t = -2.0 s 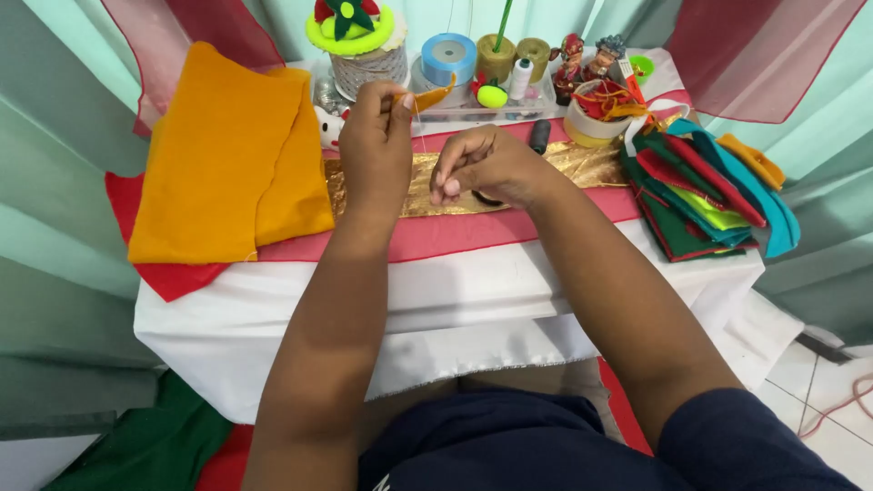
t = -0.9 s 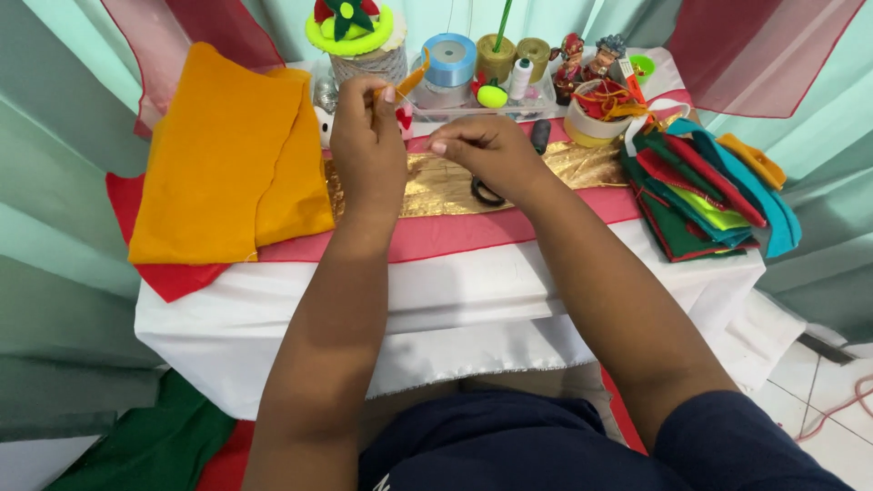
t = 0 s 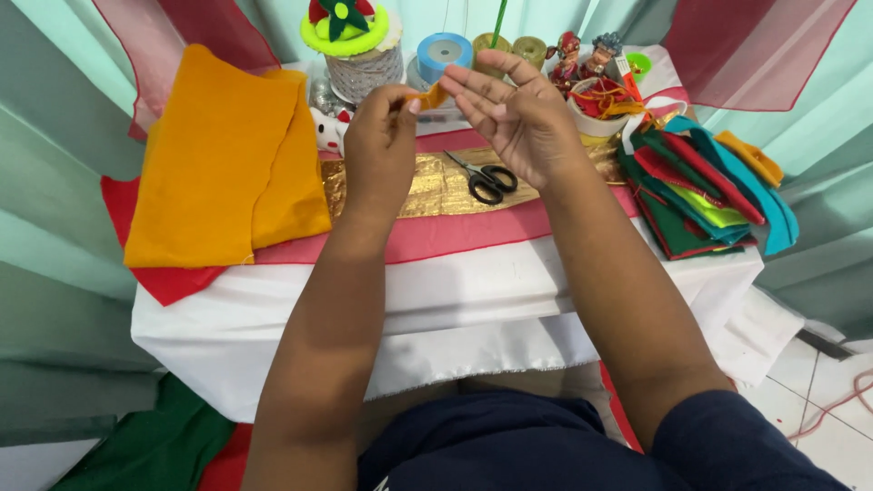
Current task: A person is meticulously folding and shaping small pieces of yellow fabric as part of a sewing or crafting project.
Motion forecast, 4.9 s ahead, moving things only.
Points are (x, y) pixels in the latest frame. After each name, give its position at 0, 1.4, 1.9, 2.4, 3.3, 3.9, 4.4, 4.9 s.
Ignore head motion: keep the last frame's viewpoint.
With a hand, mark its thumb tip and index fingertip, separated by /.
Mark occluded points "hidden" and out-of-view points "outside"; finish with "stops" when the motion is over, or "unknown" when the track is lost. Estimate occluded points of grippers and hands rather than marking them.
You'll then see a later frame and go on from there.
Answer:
small yellow felt piece: (431, 97) (457, 115) (455, 121) (449, 123) (424, 103) (426, 87) stops
left hand: (413, 102)/(419, 99) (442, 126)/(450, 122) (443, 125)/(449, 123) (444, 119)/(447, 120) (418, 105)/(414, 107) (400, 97)/(398, 96) (421, 107)/(419, 101) (416, 108)/(413, 100)
right hand: (493, 118)/(482, 64) (480, 87)/(466, 95) (465, 99)/(460, 107) (463, 104)/(456, 113) (439, 141)/(434, 156) (428, 170)/(425, 179) (444, 131)/(435, 99) (440, 138)/(434, 109)

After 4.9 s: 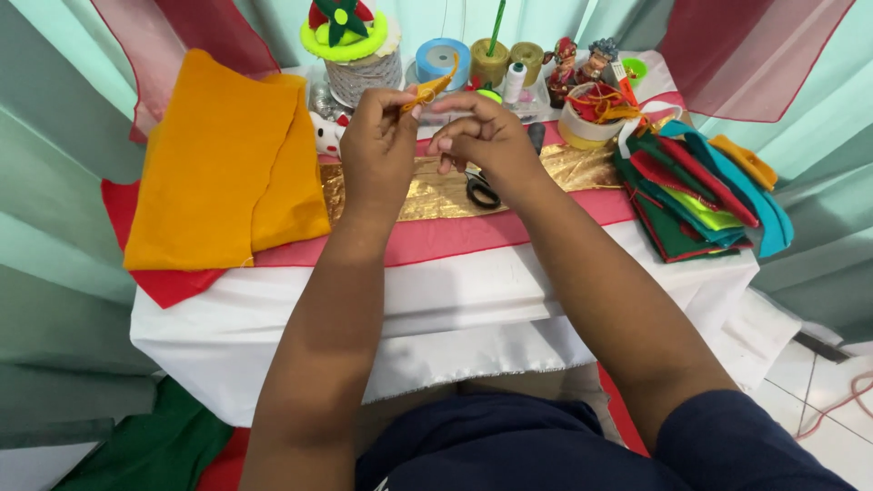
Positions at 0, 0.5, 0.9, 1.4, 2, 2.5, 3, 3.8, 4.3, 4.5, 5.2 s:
small yellow felt piece: (430, 90) (440, 87) (433, 89) (435, 91) (406, 71) (393, 70) (444, 114) (456, 115) (456, 121) stops
left hand: (415, 111)/(412, 103) (420, 113)/(422, 105) (410, 108)/(412, 99) (416, 108)/(417, 88) (380, 92)/(385, 86) (367, 90)/(370, 85) (433, 116)/(435, 105) (438, 124)/(447, 119) stops
right hand: (439, 140)/(432, 111) (441, 146)/(431, 99) (432, 170)/(421, 155) (435, 156)/(429, 152) (453, 156)/(435, 119) (447, 146)/(437, 119) (474, 103)/(463, 80) (473, 98)/(459, 102) (470, 101)/(456, 105) stops

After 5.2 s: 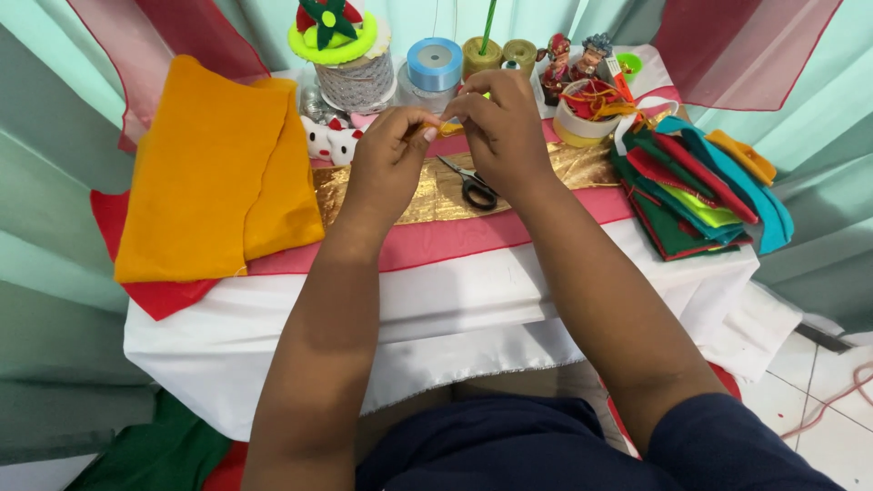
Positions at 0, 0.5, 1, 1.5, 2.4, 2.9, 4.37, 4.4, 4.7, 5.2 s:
small yellow felt piece: (449, 128) (448, 131) (449, 134) (445, 129) (435, 104) (427, 85) (423, 87) (423, 88) (429, 92) (436, 96)
needle with white thread: hidden hidden hidden hidden (420, 139) (418, 122) (434, 121) (433, 123) (439, 124) (431, 124)
left hand: (432, 129)/(439, 127) (432, 131)/(439, 129) (432, 132)/(439, 135) (427, 122)/(431, 129) (415, 115)/(421, 111) (408, 110)/(412, 105) (424, 117)/(427, 113) (424, 117)/(427, 113) (417, 117)/(421, 112) (418, 115)/(421, 108)
right hand: (465, 104)/(446, 111) (467, 104)/(450, 110) (460, 109)/(444, 117) (456, 139)/(429, 112) (451, 106)/(452, 107) (436, 131)/(437, 130) (439, 131)/(436, 131) (439, 134)/(435, 132) (444, 126)/(456, 118) (432, 142)/(426, 144)

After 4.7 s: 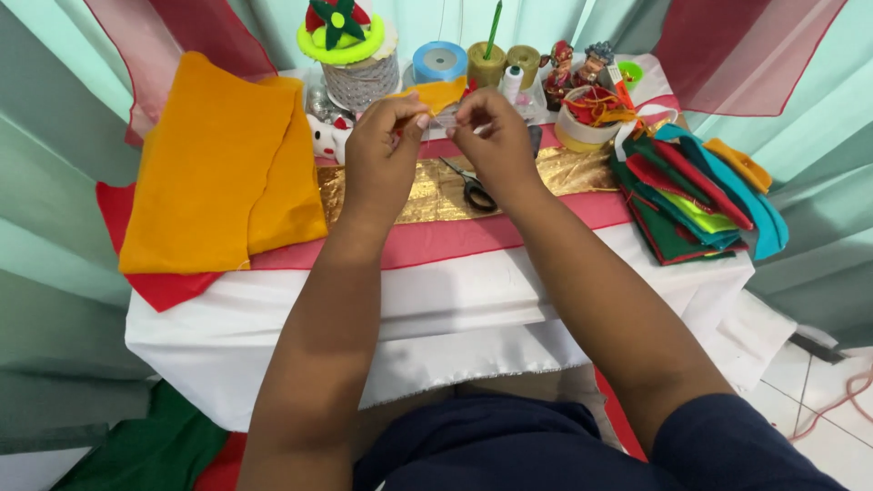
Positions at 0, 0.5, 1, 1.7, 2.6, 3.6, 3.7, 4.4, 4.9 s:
small yellow felt piece: (435, 94) (441, 98) (438, 88) (457, 97) (443, 116) (466, 129) (467, 130) (468, 138) (467, 150)
needle with white thread: (443, 125) (436, 126) hidden hidden (450, 121) (463, 114) (464, 114) (461, 122) (456, 125)
left hand: (423, 118)/(426, 114) (424, 117)/(427, 109) (413, 112)/(419, 106) (430, 120)/(435, 112) (429, 116)/(434, 111) (449, 142)/(454, 135) (450, 141)/(454, 137) (450, 139)/(457, 135) (449, 135)/(458, 130)
right hand: (449, 128)/(461, 121) (436, 143)/(430, 145) (420, 174)/(409, 151) (427, 152)/(424, 158) (475, 109)/(460, 109) (482, 92)/(471, 102) (480, 93)/(471, 104) (475, 97)/(466, 108) (471, 98)/(464, 109)

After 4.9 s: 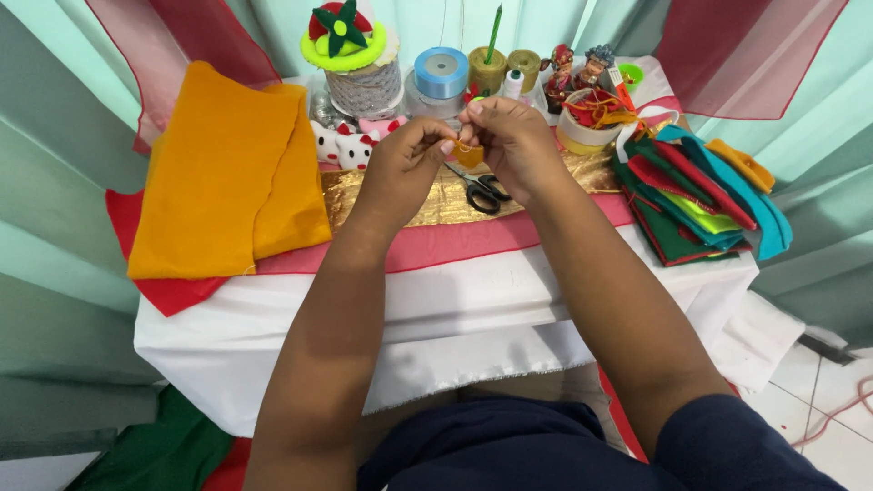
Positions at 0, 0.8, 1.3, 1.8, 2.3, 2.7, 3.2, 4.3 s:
small yellow felt piece: (468, 154) (468, 154) (467, 157) (467, 156) (467, 158) (465, 158) (459, 141) (427, 108)
needle with white thread: (457, 130) (457, 129) (456, 131) (457, 126) (456, 128) (455, 124) (442, 148) (418, 161)
left hand: (449, 140)/(459, 135) (450, 141)/(459, 134) (449, 137)/(456, 130) (452, 142)/(459, 133) (453, 139)/(458, 134) (453, 138)/(457, 130) (439, 130)/(442, 123) (402, 112)/(406, 106)
right hand: (471, 104)/(465, 114) (473, 102)/(467, 114) (470, 106)/(465, 118) (474, 104)/(467, 109) (470, 105)/(465, 111) (468, 106)/(466, 108) (462, 107)/(453, 107) (422, 167)/(424, 164)

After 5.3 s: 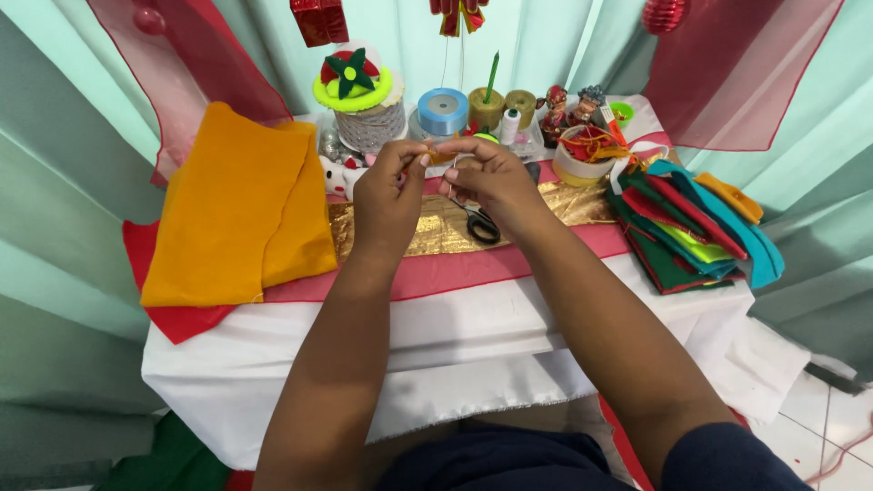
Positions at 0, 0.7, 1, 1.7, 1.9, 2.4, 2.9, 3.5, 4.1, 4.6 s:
needle with white thread: (452, 166) hidden hidden hidden hidden hidden (439, 188) (429, 188) (427, 188) hidden
left hand: (422, 157)/(425, 151) (413, 151)/(416, 146) (412, 153)/(416, 149) (411, 154)/(415, 149) (408, 152)/(414, 148) (402, 150)/(406, 146) (405, 151)/(409, 147) (402, 148)/(406, 143) (407, 150)/(411, 147) (422, 156)/(423, 150)
right hand: (447, 175)/(438, 147) (442, 184)/(427, 152) (441, 185)/(436, 139) (441, 187)/(431, 144) (440, 188)/(430, 143) (440, 191)/(426, 145) (442, 183)/(440, 141) (444, 197)/(440, 192) (445, 206)/(439, 202) (446, 168)/(438, 164)

